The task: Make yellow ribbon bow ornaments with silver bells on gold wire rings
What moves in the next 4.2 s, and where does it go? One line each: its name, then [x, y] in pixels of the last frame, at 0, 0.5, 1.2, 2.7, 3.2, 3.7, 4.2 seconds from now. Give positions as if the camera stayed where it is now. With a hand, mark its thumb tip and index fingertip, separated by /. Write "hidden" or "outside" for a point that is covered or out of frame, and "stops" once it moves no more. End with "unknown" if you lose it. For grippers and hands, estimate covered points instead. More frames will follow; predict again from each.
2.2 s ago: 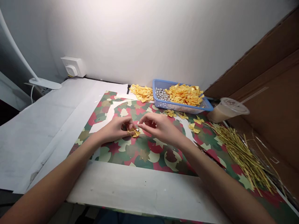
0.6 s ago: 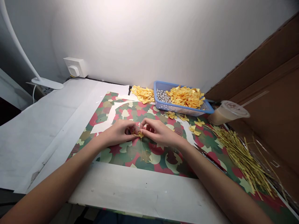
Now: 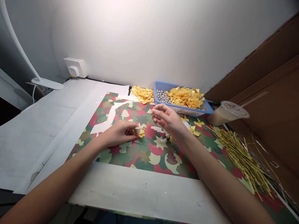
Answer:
yellow bow ornament with silver bell and gold ring: [142, 132] [141, 137] [137, 135] [157, 152] [158, 152] [158, 151] [159, 149]
needle with gold thread: [149, 119] [152, 120] [142, 137] hidden hidden hidden hidden
left hand: [137, 136]/[136, 138] [134, 135]/[136, 140] [137, 130]/[136, 128] [156, 149]/[154, 144] [157, 150]/[153, 144] [158, 148]/[154, 145] [158, 149]/[160, 151]
right hand: [152, 110]/[155, 110] [160, 106]/[163, 106] [140, 138]/[145, 139] [163, 153]/[158, 156] [162, 154]/[158, 156] [163, 152]/[157, 157] [163, 151]/[159, 154]

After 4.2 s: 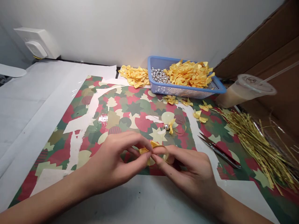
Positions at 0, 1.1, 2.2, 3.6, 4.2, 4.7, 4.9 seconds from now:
yellow bow ornament with silver bell and gold ring: [151, 151] [143, 152] [148, 144] [144, 153] [152, 150] [155, 150] [155, 150]
left hand: [149, 153]/[153, 156] [139, 146]/[136, 148] [149, 144]/[142, 145] [145, 153]/[141, 150] [148, 144]/[143, 150] [155, 157]/[150, 145] [153, 148]/[145, 141]
right hand: [157, 154]/[152, 157] [153, 154]/[150, 157] [150, 152]/[146, 145] [149, 157]/[148, 160] [154, 152]/[152, 156] [160, 150]/[159, 155] [159, 151]/[158, 155]

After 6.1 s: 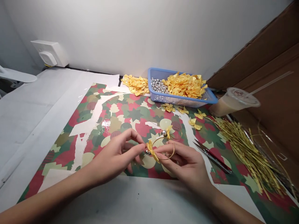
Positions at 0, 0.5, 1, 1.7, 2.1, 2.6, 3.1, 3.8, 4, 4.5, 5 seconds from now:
yellow bow ornament with silver bell and gold ring: [152, 151] [149, 157] [149, 158] [147, 158] [146, 152] [147, 156] [149, 158] [140, 153] [141, 152] [143, 154] [140, 154]
needle with gold thread: hidden hidden hidden hidden [149, 153] [148, 154] [152, 153] [174, 149] [178, 151] [159, 150] [151, 151]
left hand: [146, 144]/[142, 148] [151, 160]/[145, 169] [151, 162]/[144, 168] [145, 158]/[140, 167] [139, 154]/[131, 162] [140, 158]/[138, 165] [141, 156]/[138, 159] [130, 143]/[132, 151] [131, 144]/[132, 150] [138, 150]/[135, 154] [138, 148]/[134, 156]
right hand: [157, 153]/[154, 157] [159, 157]/[151, 158] [158, 160]/[149, 161] [157, 157]/[151, 160] [154, 155]/[149, 157] [150, 153]/[147, 157] [154, 155]/[151, 156] [205, 152]/[203, 158] [212, 155]/[208, 161] [167, 142]/[166, 140] [155, 153]/[156, 151]

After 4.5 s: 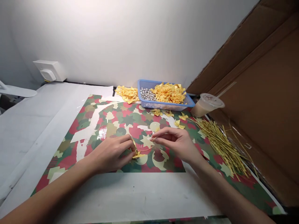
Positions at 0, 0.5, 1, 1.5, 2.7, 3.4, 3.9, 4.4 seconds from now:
yellow bow ornament with silver bell and gold ring: [136, 153] [134, 153] [134, 154] [134, 154] [139, 158] stops
needle with gold thread: [149, 147] [142, 149] [138, 151] [136, 149] [130, 150] [131, 139] [129, 137] [134, 147]
left hand: [133, 150]/[130, 154] [133, 148]/[129, 155] [133, 148]/[129, 155] [133, 150]/[132, 151] [123, 148]/[124, 153] [124, 136]/[118, 141] [122, 132]/[120, 130] [131, 144]/[130, 148]
right hand: [153, 140]/[153, 139] [145, 150]/[146, 149] [142, 154]/[138, 153] [140, 150]/[138, 151] [146, 155]/[137, 158] [146, 155]/[143, 157] [147, 163]/[144, 162] [139, 133]/[139, 146]

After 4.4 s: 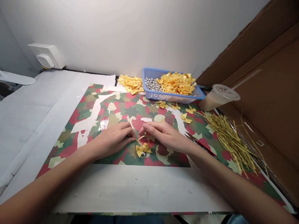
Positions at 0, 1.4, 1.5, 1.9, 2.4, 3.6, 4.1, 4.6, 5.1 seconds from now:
yellow bow ornament with silver bell and gold ring: [143, 149] [145, 157] [146, 157] [146, 158] [147, 160] [148, 161] [147, 161] [146, 165] [140, 171]
needle with gold thread: [136, 139] [136, 139] [136, 139] [135, 137] [135, 136] [133, 136] [133, 136] [130, 134] [130, 134]
left hand: [133, 136]/[132, 140] [132, 133]/[130, 136] [132, 132]/[130, 137] [130, 131]/[128, 135] [129, 130]/[127, 133] [127, 127]/[125, 132] [125, 127]/[125, 130] [134, 186]/[135, 187] [132, 168]/[137, 171]
right hand: [143, 124]/[141, 138] [144, 149]/[149, 155] [145, 153]/[150, 155] [146, 153]/[151, 156] [149, 154]/[151, 158] [151, 158]/[151, 160] [151, 159]/[151, 160] [154, 167]/[151, 164] [148, 159]/[140, 157]

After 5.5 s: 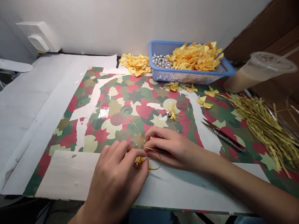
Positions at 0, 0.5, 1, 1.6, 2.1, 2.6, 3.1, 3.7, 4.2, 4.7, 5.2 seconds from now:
yellow bow ornament with silver bell and gold ring: [142, 162] [141, 166] [136, 168] [132, 173] [129, 173] [125, 173] [124, 174] [127, 177] [127, 180] [127, 182] [131, 185]
needle with gold thread: [134, 124] [133, 125] [128, 124] [126, 128] [125, 129] [124, 130] [122, 130] [124, 129] [126, 128] [125, 131] [124, 134]
left hand: [142, 157]/[144, 160] [138, 158]/[139, 165] [134, 162]/[135, 168] [128, 168]/[133, 168] [127, 166]/[131, 171] [122, 169]/[127, 168] [113, 167]/[121, 167] [114, 170]/[120, 177] [115, 171]/[123, 174] [112, 184]/[115, 187] [123, 201]/[127, 190]
right hand: [148, 151]/[148, 154] [149, 155]/[143, 154] [144, 157]/[142, 159] [145, 161]/[143, 165] [143, 163]/[141, 168] [138, 164]/[137, 168] [134, 169]/[131, 172] [135, 165]/[133, 171] [134, 166]/[132, 172] [135, 175]/[134, 180] [134, 177]/[132, 184]

